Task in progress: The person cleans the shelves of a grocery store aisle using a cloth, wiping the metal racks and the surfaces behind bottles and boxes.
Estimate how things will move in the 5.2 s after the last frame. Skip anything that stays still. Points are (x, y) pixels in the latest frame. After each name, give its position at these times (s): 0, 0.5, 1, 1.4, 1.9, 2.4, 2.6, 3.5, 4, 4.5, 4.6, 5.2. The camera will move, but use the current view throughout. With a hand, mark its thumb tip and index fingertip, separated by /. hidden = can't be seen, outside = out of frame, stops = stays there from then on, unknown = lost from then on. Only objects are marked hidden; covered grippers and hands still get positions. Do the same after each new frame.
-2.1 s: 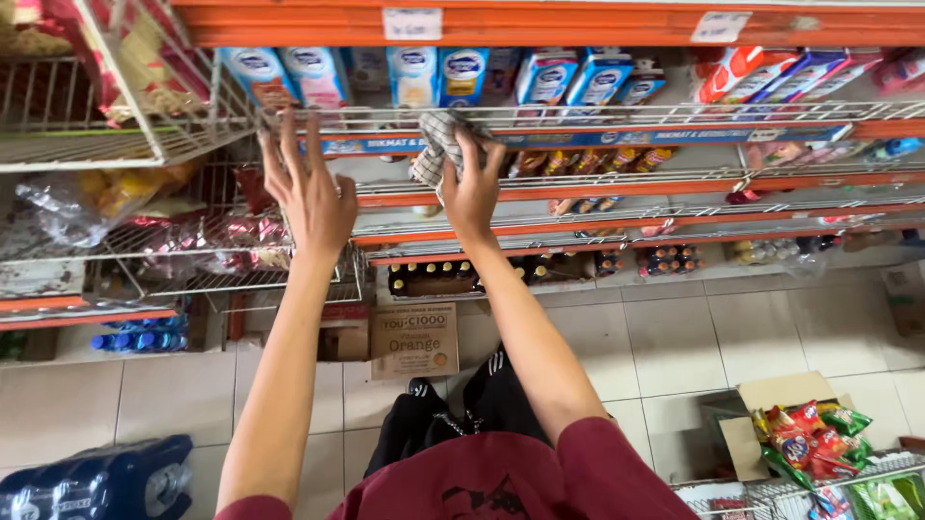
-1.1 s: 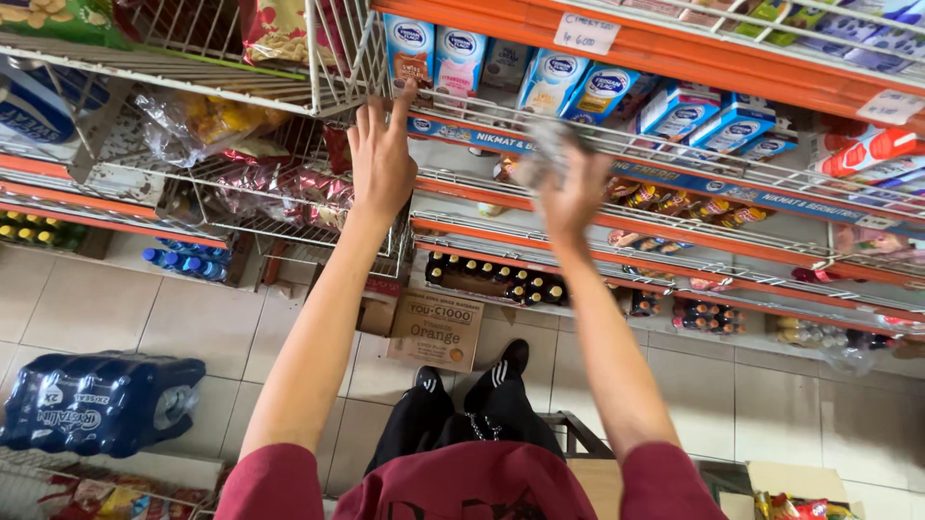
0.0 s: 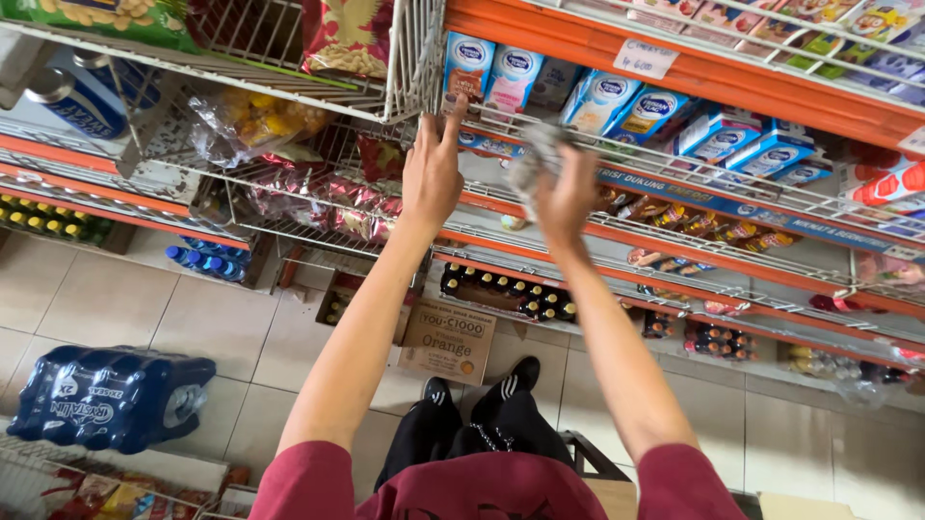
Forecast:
grey checkered cloth: (536, 162) (534, 165) (441, 120) (440, 142) (452, 84) (454, 137) (465, 143) (472, 124) (556, 164) (484, 144) (516, 154) (531, 164)
left hand: (438, 164)/(459, 99) (425, 176)/(439, 112) (433, 181)/(441, 142) (434, 176)/(430, 129) (425, 150)/(418, 106) (441, 141)/(434, 88) (442, 136)/(435, 85) (449, 136)/(462, 87) (449, 145)/(467, 85) (457, 141)/(469, 84) (454, 146)/(471, 84) (450, 152)/(472, 84)
right hand: (543, 154)/(555, 143) (542, 167)/(553, 151) (451, 140)/(461, 124) (461, 152)/(446, 122) (470, 114)/(468, 69) (466, 144)/(452, 115) (469, 165)/(462, 134) (474, 153)/(471, 120) (559, 168)/(568, 144) (479, 159)/(479, 135) (522, 171)/(524, 151) (537, 168)/(535, 147)

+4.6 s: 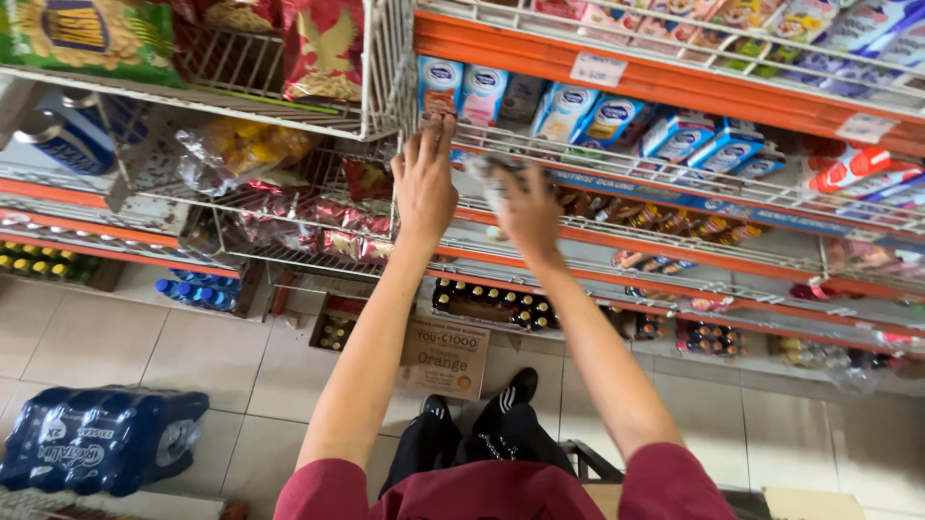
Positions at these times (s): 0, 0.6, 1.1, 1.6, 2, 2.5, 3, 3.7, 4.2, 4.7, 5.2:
grey checkered cloth: (493, 176) (508, 184) (610, 205) (552, 188) (719, 228) (853, 259) (706, 279) (773, 283) (744, 277) (701, 258) (700, 252)
left hand: (434, 174)/(445, 117) (431, 179)/(446, 116) (432, 183)/(447, 123) (460, 216)/(477, 164) (535, 227)/(527, 178) (675, 253)/(696, 216) (645, 279)/(662, 243) (643, 265)/(641, 244) (646, 264)/(640, 232) (642, 259)/(637, 228) (639, 257)/(631, 226)
right hand: (500, 192)/(500, 173) (514, 188)/(510, 169) (620, 211)/(616, 196) (575, 203)/(566, 186) (741, 250)/(743, 219) (875, 271)/(883, 247) (713, 291)/(730, 273) (759, 290)/(785, 280) (755, 286)/(763, 274) (711, 273)/(719, 258) (708, 264)/(718, 253)

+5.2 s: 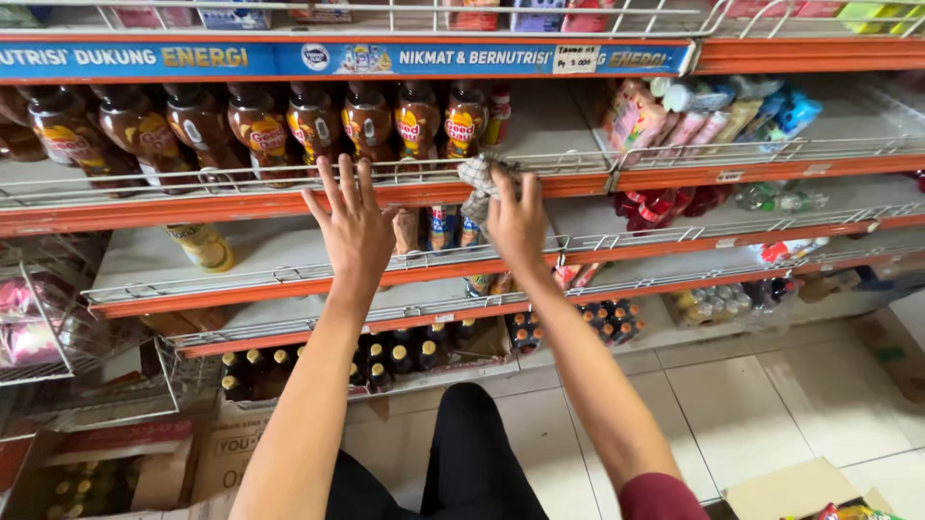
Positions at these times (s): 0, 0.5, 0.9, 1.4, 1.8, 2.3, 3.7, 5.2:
grey checkered cloth: (481, 181) (568, 175) (576, 173) (549, 182) (460, 186) (558, 181) (154, 193) outside
left hand: (399, 206)/(360, 160) (399, 207)/(362, 159) (400, 206)/(362, 159) (401, 204)/(365, 159) (405, 205)/(367, 159) (402, 211)/(371, 163) (210, 218)/(166, 197) (7, 167)/outside
right hand: (498, 194)/(499, 172) (561, 186)/(589, 165) (580, 180)/(610, 156) (556, 197)/(566, 170) (465, 204)/(469, 185) (561, 192)/(575, 173) (203, 229)/(181, 183) (293, 187)/(290, 171)

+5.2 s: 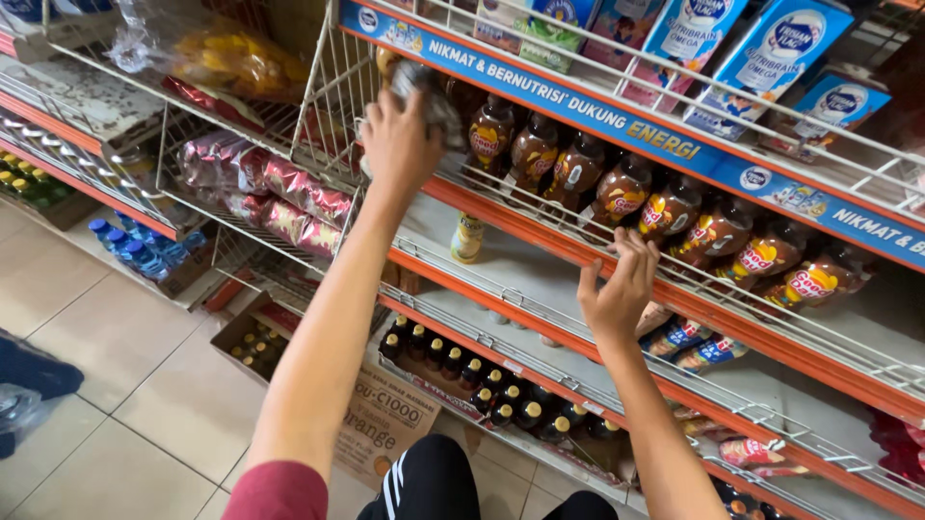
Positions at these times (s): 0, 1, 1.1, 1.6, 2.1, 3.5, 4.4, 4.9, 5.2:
grey checkered cloth: (419, 104) (353, 109) (354, 112) (367, 119) (406, 134) (431, 154) (429, 153) (479, 186) (590, 229)
left hand: (434, 132)/(417, 92) (436, 87)/(400, 87) (437, 83)/(396, 84) (440, 133)/(418, 123) (448, 137)/(434, 109) (430, 193)/(433, 157) (436, 186)/(425, 149) (487, 216)/(472, 181) (596, 253)/(577, 216)
right hand: (599, 258)/(610, 247) (609, 256)/(616, 243) (608, 255)/(617, 243) (608, 256)/(619, 241) (609, 257)/(618, 244) (604, 257)/(613, 246) (608, 262)/(624, 248) (617, 268)/(621, 253) (620, 278)/(624, 266)

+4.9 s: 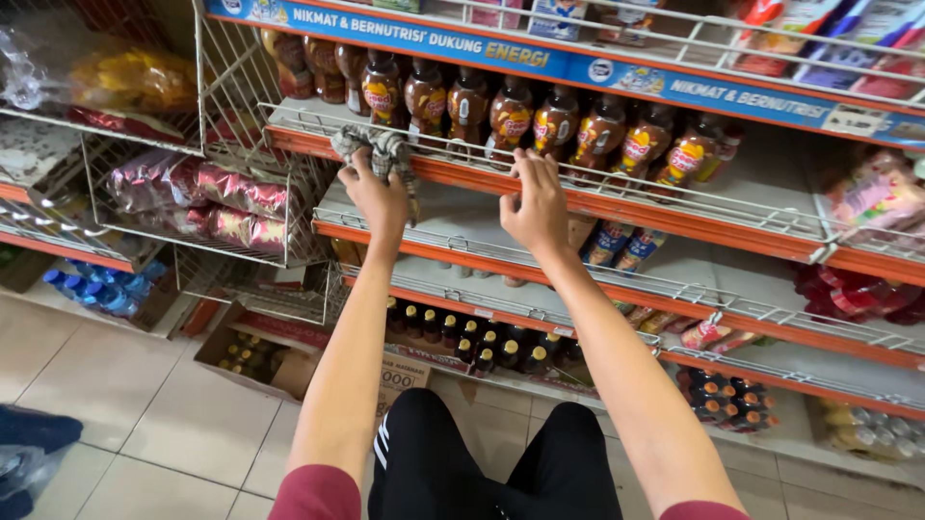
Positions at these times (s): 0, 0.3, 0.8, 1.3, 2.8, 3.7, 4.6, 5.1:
grey checkered cloth: (379, 153) (485, 162) (576, 206) (738, 246) (743, 236) (704, 361) (652, 305) (726, 298)
left hand: (396, 179)/(371, 151) (504, 183)/(476, 154) (539, 203)/(561, 187) (544, 217)/(553, 171) (532, 203)/(549, 168) (537, 253)/(557, 214) (529, 300)/(541, 260) (518, 294)/(537, 258)
right hand: (517, 189)/(515, 174) (519, 196)/(516, 184) (581, 241)/(574, 204) (687, 259)/(751, 238) (744, 205)/(764, 198) (709, 361)/(732, 352) (647, 309)/(680, 299) (733, 305)/(755, 285)

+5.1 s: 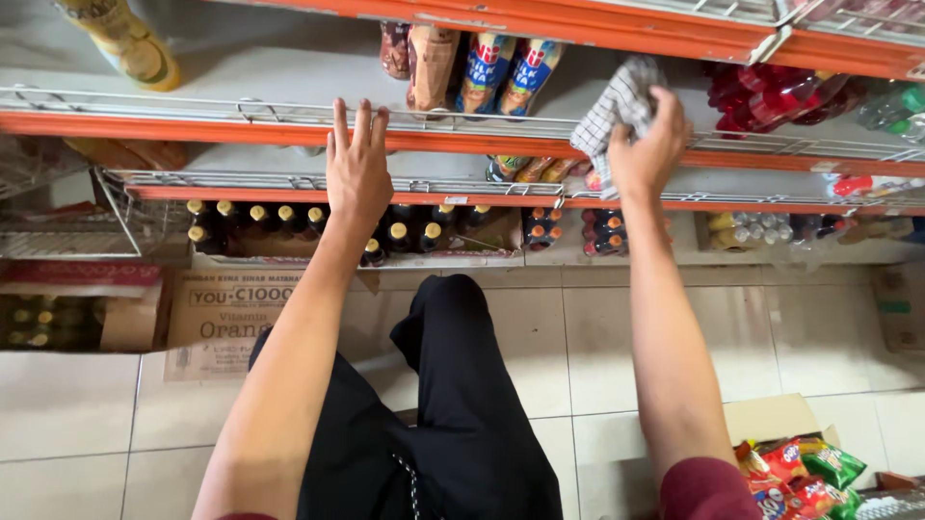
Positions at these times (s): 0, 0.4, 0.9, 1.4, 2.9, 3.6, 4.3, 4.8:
grey checkered cloth: (619, 116) (584, 138) (591, 131) (607, 130) (621, 127) (600, 128) (580, 135) (520, 149)
left hand: (367, 167)/(377, 110) (357, 176)/(370, 117) (358, 176)/(368, 115) (376, 183)/(371, 112) (379, 197)/(361, 119) (367, 174)/(380, 115) (336, 179)/(367, 112) (344, 183)/(363, 110)
right hand: (627, 123)/(651, 91) (579, 108)/(594, 97) (590, 105)/(606, 100) (602, 133)/(610, 112) (630, 154)/(615, 112) (578, 160)/(601, 125) (576, 163)/(590, 134) (515, 180)/(525, 148)

